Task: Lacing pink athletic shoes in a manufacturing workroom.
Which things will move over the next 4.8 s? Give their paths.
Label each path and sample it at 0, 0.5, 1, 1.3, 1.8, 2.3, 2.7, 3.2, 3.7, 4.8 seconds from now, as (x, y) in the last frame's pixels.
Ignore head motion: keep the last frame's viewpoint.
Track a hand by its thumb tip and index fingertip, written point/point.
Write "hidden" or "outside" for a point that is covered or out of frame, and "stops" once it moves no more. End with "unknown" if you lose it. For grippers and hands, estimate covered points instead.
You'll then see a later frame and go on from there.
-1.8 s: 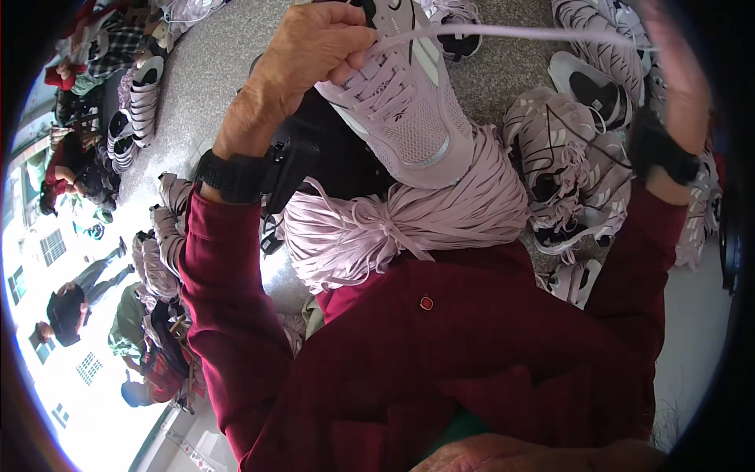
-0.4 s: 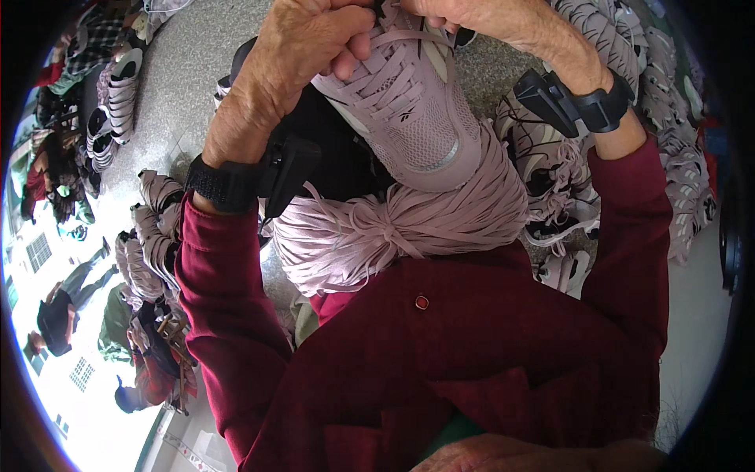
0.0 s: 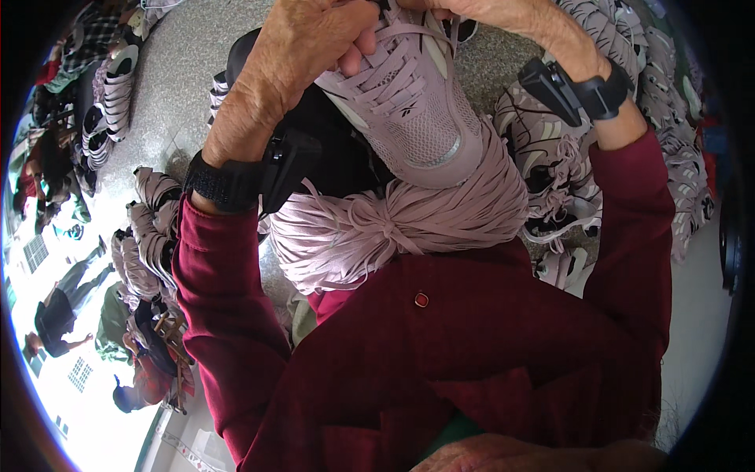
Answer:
pink shoelace: (399, 35) (387, 43) (347, 33) (364, 36) (372, 36) (371, 38) (341, 26) (347, 32) (352, 32) (362, 37)
left hand: (357, 11)/outside (327, 10)/(327, 0) (170, 140)/(162, 118) (220, 76)/(189, 38) (298, 43)/(292, 15) (290, 48)/(291, 37) (161, 104)/(171, 94) (237, 68)/(243, 54) (275, 64)/(277, 44) (294, 51)/(296, 27)
right hand: outside (389, 7)/outside (400, 3)/outside (423, 3)/(422, 2) outside (442, 18)/outside (436, 24)/outside outside outside outside

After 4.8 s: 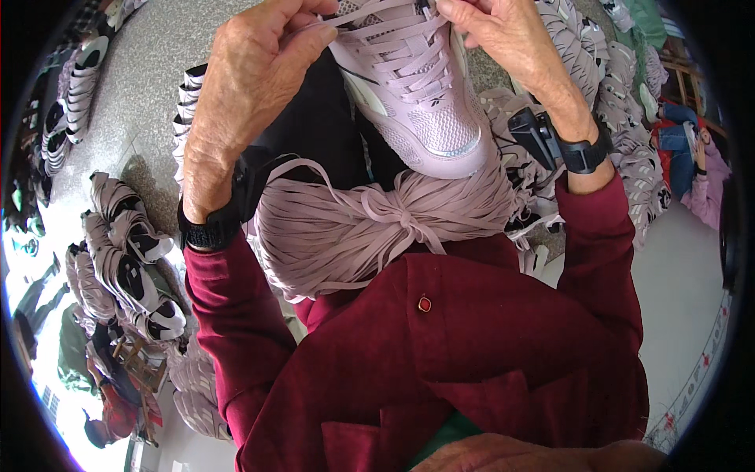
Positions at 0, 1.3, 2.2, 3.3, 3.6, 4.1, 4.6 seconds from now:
pink shoelace: (387, 29) (414, 44) (411, 45) (406, 43) stops
left hand: (322, 28)/(323, 8) (384, 3)/outside outside/(371, 10) outside outside outside/(394, 1) outside
right hand: (436, 2)/(443, 5) (455, 4)/outside (451, 6)/(442, 22) outside (437, 2)/outside (437, 16)/(435, 4) (445, 15)/outside

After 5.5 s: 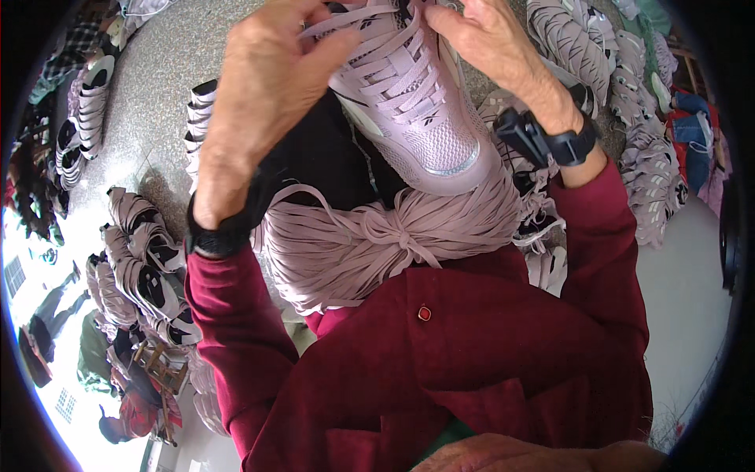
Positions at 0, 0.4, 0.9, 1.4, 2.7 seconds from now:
pink shoelace: (387, 45) (395, 53) (388, 50) (386, 47) (361, 26)
left hand: (356, 13)/(354, 0) (356, 31)/(345, 20) (349, 42)/(340, 49) (330, 51)/(329, 59) (220, 90)/(237, 83)
right hand: (435, 7)/outside (444, 6)/outside outside outside outside

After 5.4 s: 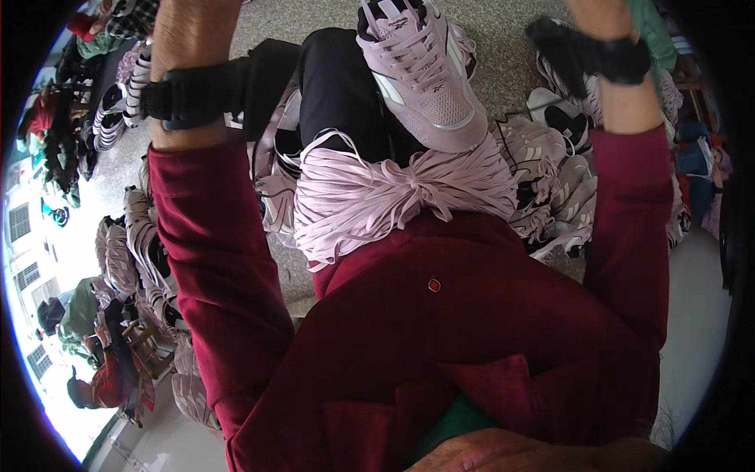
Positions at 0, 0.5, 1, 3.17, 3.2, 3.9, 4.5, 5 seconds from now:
pink shoelace: (410, 50) (397, 50) (378, 33) (415, 64) (414, 65) (413, 60) (419, 52) (411, 41)

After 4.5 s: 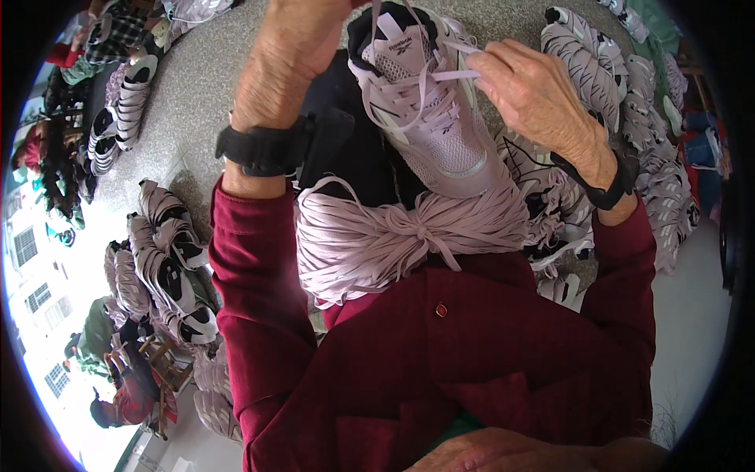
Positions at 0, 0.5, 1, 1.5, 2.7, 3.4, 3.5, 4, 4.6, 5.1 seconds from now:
pink athletic shoe: (427, 104) (430, 110) (434, 114) (444, 107) (426, 104) (422, 107) (420, 110) (414, 114) (425, 113) (423, 113)
pink shoelace: (419, 83) (409, 74) (413, 68) (427, 74) (415, 78) (394, 51) (393, 53) (393, 72) (419, 84) (393, 81)
left hand: outside outside outside/(422, 4) outside outside outside outside outside outside outside
right hand: (480, 76)/(479, 69) (418, 8)/(422, 20) outside outside (450, 54)/(460, 56) (375, 111)/(391, 107) (389, 107)/(391, 109) (418, 113)/(402, 116) (407, 3)/outside (400, 92)/(411, 85)

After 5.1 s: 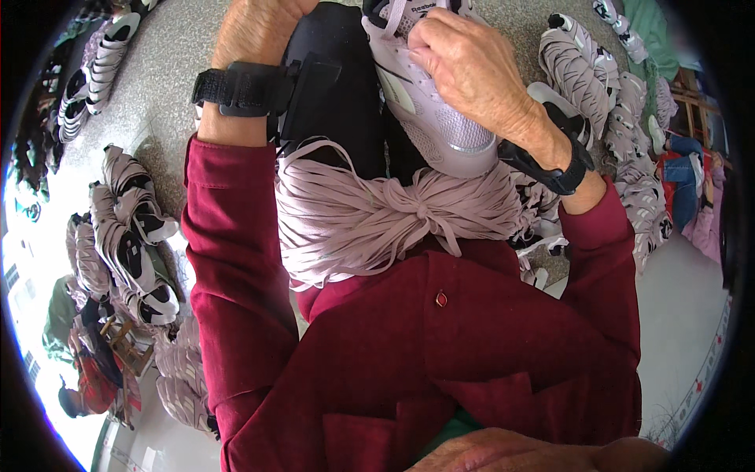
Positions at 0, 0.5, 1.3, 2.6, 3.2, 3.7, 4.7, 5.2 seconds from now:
pink shoelace: (413, 41) (429, 45) (418, 45) (438, 55) (430, 53) (432, 49) (440, 56) (439, 54)
right hand: (412, 57)/(426, 52) (430, 80)/(438, 78) (420, 75)/(433, 73) (446, 119)/(446, 118) outside (471, 35)/(472, 26) (492, 58)/(492, 57) (481, 53)/(477, 41)

